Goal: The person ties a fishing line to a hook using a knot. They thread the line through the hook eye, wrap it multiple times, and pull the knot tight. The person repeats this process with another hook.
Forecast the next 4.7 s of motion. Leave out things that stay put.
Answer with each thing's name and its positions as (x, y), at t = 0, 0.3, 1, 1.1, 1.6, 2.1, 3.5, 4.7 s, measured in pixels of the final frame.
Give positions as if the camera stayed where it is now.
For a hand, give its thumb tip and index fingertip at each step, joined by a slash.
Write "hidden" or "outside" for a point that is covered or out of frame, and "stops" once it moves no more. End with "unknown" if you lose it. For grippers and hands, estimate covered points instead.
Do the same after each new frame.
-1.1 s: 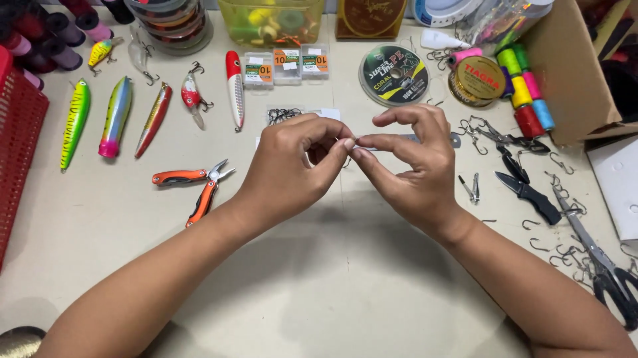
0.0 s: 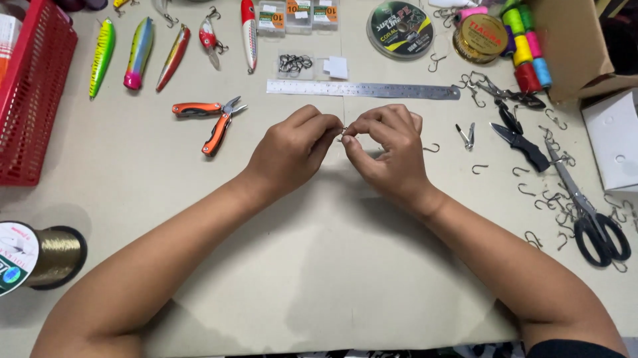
dark metal fishing hook: (344, 129) (338, 141) (339, 138) (339, 138) (338, 141) (328, 129) (339, 120) (344, 108)
thin clear fishing line: hidden hidden (343, 146) (343, 146) (336, 142) (328, 137) hidden hidden
left hand: (328, 128)/(337, 125) (324, 134)/(328, 137) (326, 138)/(330, 144) (328, 139)/(329, 141) (326, 140)/(333, 144) (324, 131)/(326, 133) (321, 118)/(330, 122) (317, 99)/(338, 105)
right hand: (346, 137)/(348, 136) (344, 143)/(344, 143) (350, 132)/(345, 133) (351, 134)/(344, 134) (340, 142)/(340, 142) (328, 145)/(332, 142) (344, 118)/(348, 125) (350, 105)/(347, 112)

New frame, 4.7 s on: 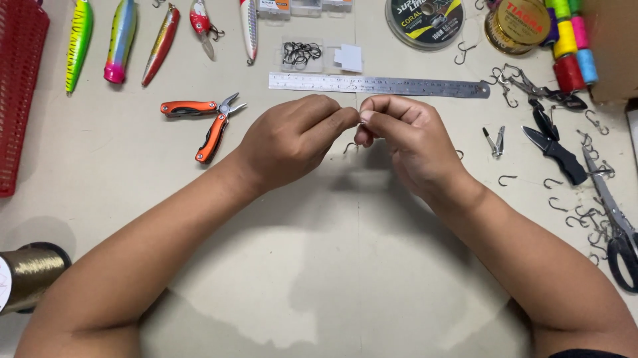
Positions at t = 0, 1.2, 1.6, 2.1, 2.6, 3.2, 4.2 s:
dark metal fishing hook: (360, 120) (349, 110) (354, 111) (348, 106) (354, 111) (354, 111) (359, 116)
left hand: (328, 111)/(353, 119) (338, 110)/(344, 121) (338, 113)/(343, 111) (337, 106)/(340, 108) (339, 112)/(346, 112) (347, 114)/(351, 117) (354, 117)/(357, 124)
right hand: (366, 115)/(363, 123) (344, 124)/(348, 124) (353, 119)/(357, 119) (363, 111)/(358, 100) (360, 116)/(360, 113) (356, 116)/(362, 112) (363, 114)/(368, 120)

